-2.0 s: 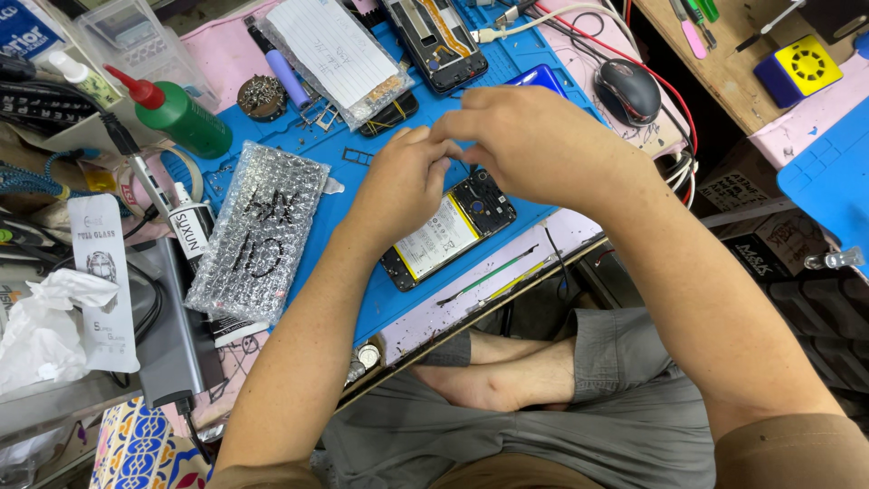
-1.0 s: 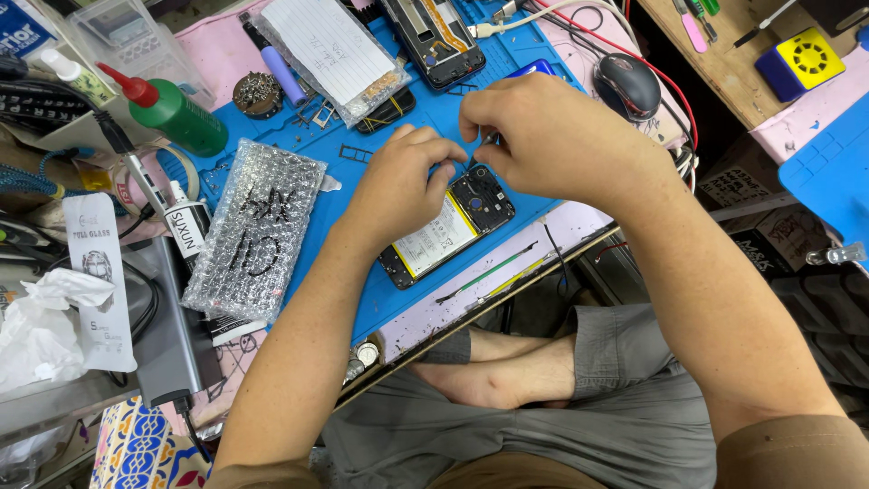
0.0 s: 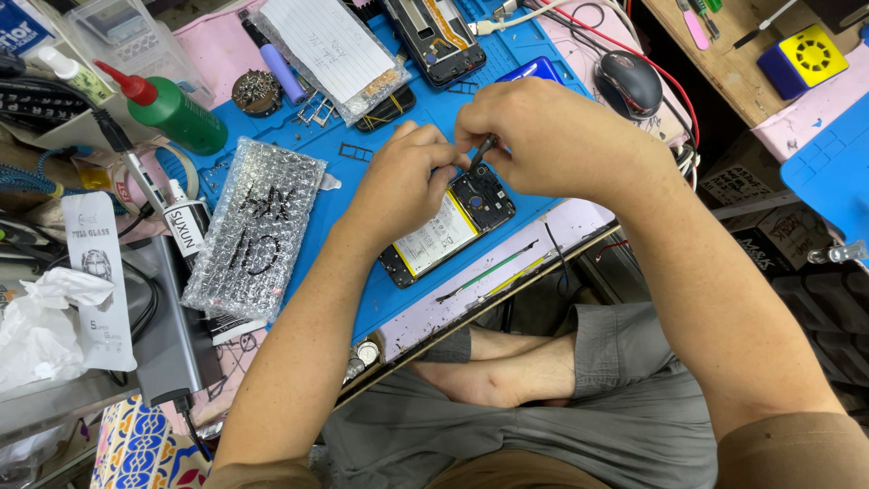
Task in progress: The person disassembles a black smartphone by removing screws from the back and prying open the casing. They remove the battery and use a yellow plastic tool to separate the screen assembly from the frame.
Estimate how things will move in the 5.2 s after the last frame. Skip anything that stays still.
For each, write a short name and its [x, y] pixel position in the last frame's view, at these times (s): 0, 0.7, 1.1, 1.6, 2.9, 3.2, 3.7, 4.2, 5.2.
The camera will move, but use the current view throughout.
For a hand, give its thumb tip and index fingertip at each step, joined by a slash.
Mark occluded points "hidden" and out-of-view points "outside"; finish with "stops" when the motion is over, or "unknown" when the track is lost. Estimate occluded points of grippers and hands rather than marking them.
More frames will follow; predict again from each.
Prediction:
slim precision screwdriver: [482, 149] [486, 138] [513, 148] [510, 128] [531, 187] [529, 188] [534, 170] [503, 172] [477, 173]
left hand: [454, 174]/[463, 168] [458, 174]/[458, 164] [448, 164]/[457, 157] [459, 170]/[463, 152] [444, 162]/[451, 151] [442, 161]/[451, 151] [443, 160]/[454, 153] [451, 171]/[458, 160] [439, 160]/[449, 160]
right hand: [495, 157]/[481, 151] [499, 146]/[479, 136] [524, 150]/[496, 140] [515, 138]/[499, 125] [536, 204]/[505, 183] [545, 200]/[516, 188] [527, 188]/[528, 170] [494, 190]/[488, 175] [478, 196]/[461, 172]

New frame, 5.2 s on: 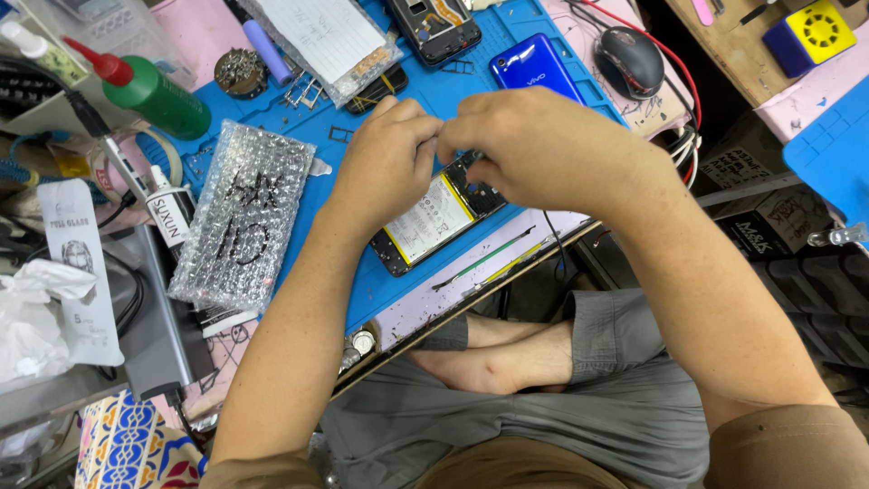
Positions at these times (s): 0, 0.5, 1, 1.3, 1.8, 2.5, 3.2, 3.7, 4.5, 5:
slim precision screwdriver: [474, 160] [477, 165] [473, 169] [471, 171] [468, 174] [481, 155] [499, 180] hidden hidden [498, 181]
left hand: [434, 146]/[444, 146] [438, 149]/[442, 145] [430, 147]/[440, 142] [434, 145]/[442, 138] [429, 148]/[438, 144] [425, 171]/[456, 155] [447, 184]/[455, 170] [444, 181]/[453, 167] [444, 175]/[458, 161] [451, 194]/[468, 175]
right hand: [474, 184]/[456, 159] [483, 174]/[452, 148] [444, 178]/[448, 149] [465, 182]/[490, 167] [486, 177]/[439, 162] [492, 166]/[483, 155] [502, 190]/[496, 186] [483, 210]/[482, 191] [502, 203]/[493, 189] [508, 189]/[500, 178]

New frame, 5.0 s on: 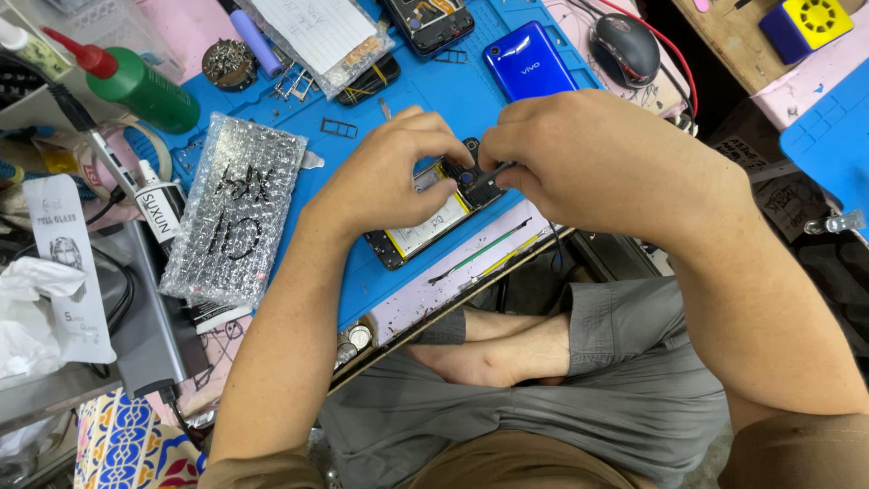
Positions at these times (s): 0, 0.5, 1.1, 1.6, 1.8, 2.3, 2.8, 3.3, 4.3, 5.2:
slim precision screwdriver: [494, 174] [532, 131] [521, 149] [511, 149] [509, 151] [508, 150] [507, 152] [509, 148] hidden hidden
left hand: [448, 188]/[465, 168] [433, 137]/[436, 129] [406, 93]/[433, 137] [378, 75]/[425, 109] [376, 76]/[422, 106] [372, 81]/[424, 103] [382, 89]/[428, 109] [413, 133]/[438, 120] [442, 157]/[453, 148] [401, 147]/[420, 126]
right hand: [505, 182]/[496, 171] [541, 141]/[537, 124] [529, 165]/[522, 144] [519, 183]/[502, 165] [518, 184]/[503, 165] [518, 184]/[501, 167] [518, 187]/[500, 168] [526, 162]/[517, 140] [444, 146]/[418, 126] [451, 142]/[401, 99]

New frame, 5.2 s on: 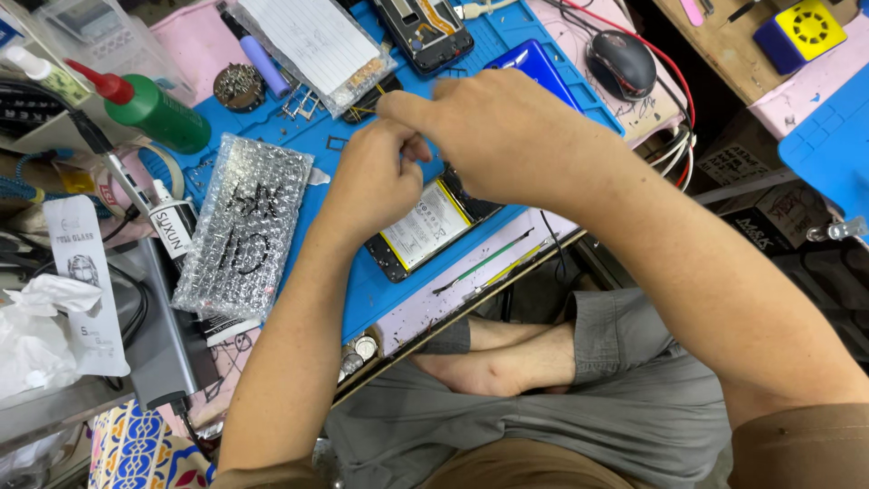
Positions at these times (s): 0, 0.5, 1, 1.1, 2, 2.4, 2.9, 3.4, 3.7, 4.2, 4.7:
slim precision screwdriver: hidden hidden [470, 134] [497, 90] [495, 145] [495, 145] [495, 145] [495, 145] [504, 149] [543, 152] [529, 153]
left hand: [405, 159]/[424, 138] [419, 169]/[432, 159] [436, 182]/[442, 162] [440, 168]/[439, 151] [383, 108]/[424, 116] [391, 116]/[424, 124] [399, 119]/[428, 126] [396, 120]/[425, 128] [397, 121]/[426, 126] [405, 129]/[428, 128] [408, 131]/[429, 127]
right hand: [455, 155]/[405, 114] [449, 165]/[445, 157] [485, 125]/[478, 116] [519, 104]/[506, 87] [476, 220]/[493, 172] [477, 238]/[491, 168] [480, 231]/[491, 164] [490, 224]/[491, 168] [521, 193]/[516, 154] [558, 156]/[556, 144] [538, 150]/[545, 141]

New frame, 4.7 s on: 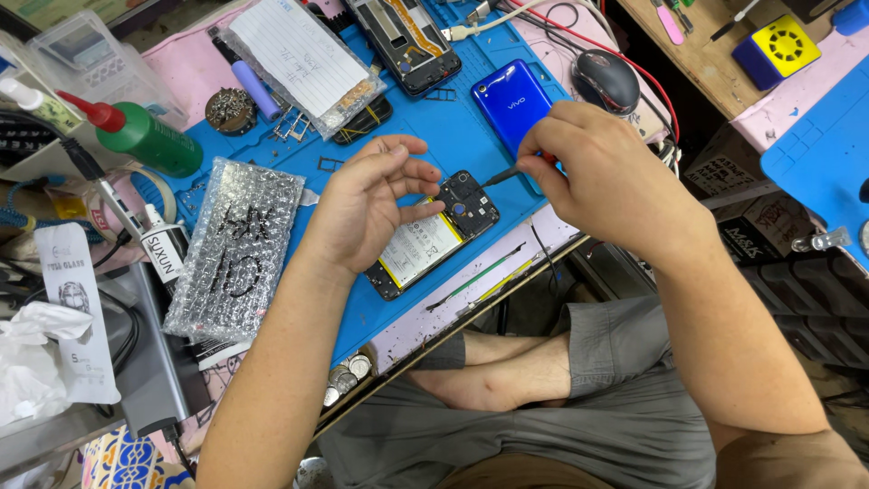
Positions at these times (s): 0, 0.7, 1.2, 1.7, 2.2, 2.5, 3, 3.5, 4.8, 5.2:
slim precision screwdriver: [516, 170] [511, 167] [495, 160] [497, 142] [511, 169] [502, 167] [498, 167] [498, 167] [498, 167] [505, 157]
left hand: [399, 151]/[419, 146] [403, 148]/[420, 144] [401, 151]/[419, 146] [406, 154]/[421, 147] [400, 147]/[427, 144] [405, 153]/[427, 147] [442, 202]/[436, 169] [450, 240]/[440, 179] [450, 237]/[438, 183] [374, 137]/[403, 142]
right hand: [525, 167]/[530, 158] [522, 159]/[528, 150] [494, 152]/[495, 136] [513, 144]/[511, 132] [521, 184]/[527, 179] [511, 188]/[513, 175] [499, 220]/[499, 213] [475, 229]/[474, 180] [510, 194]/[525, 172] [512, 175]/[529, 174]

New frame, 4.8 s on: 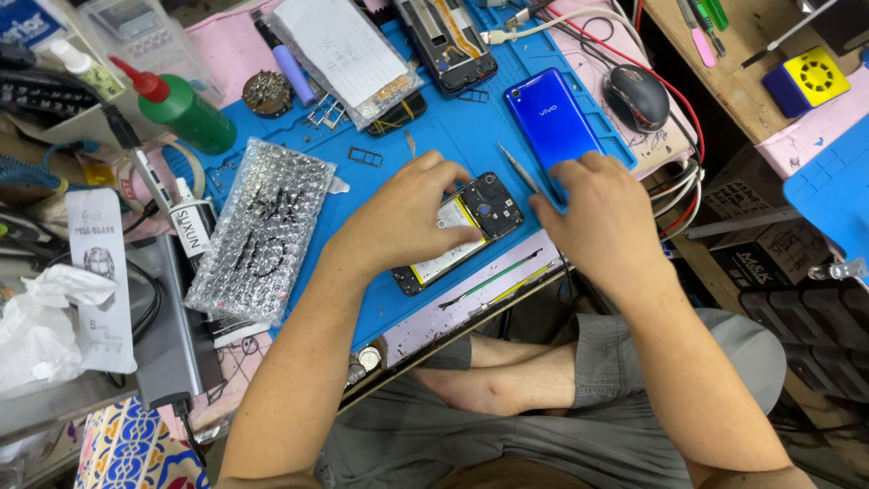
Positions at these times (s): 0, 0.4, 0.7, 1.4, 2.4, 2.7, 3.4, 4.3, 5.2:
slim precision screwdriver: [524, 175] [533, 163] [529, 181] hidden hidden [476, 163] [501, 195] hidden [497, 170]
left hand: [472, 239]/[464, 184] [406, 135]/[434, 142] [411, 135]/[442, 140] [422, 140]/[445, 141] [415, 135]/[427, 132] [437, 184]/[451, 155] [442, 180]/[447, 164] [439, 177]/[446, 163] [459, 195]/[456, 186]
right hand: [535, 200]/[552, 180] [538, 181]/[555, 182] [529, 191]/[537, 178] [494, 180]/[494, 177] [476, 184]/[475, 176] [483, 181]/[484, 167] [506, 206]/[508, 205] [478, 214]/[474, 196] [506, 180]/[508, 172]

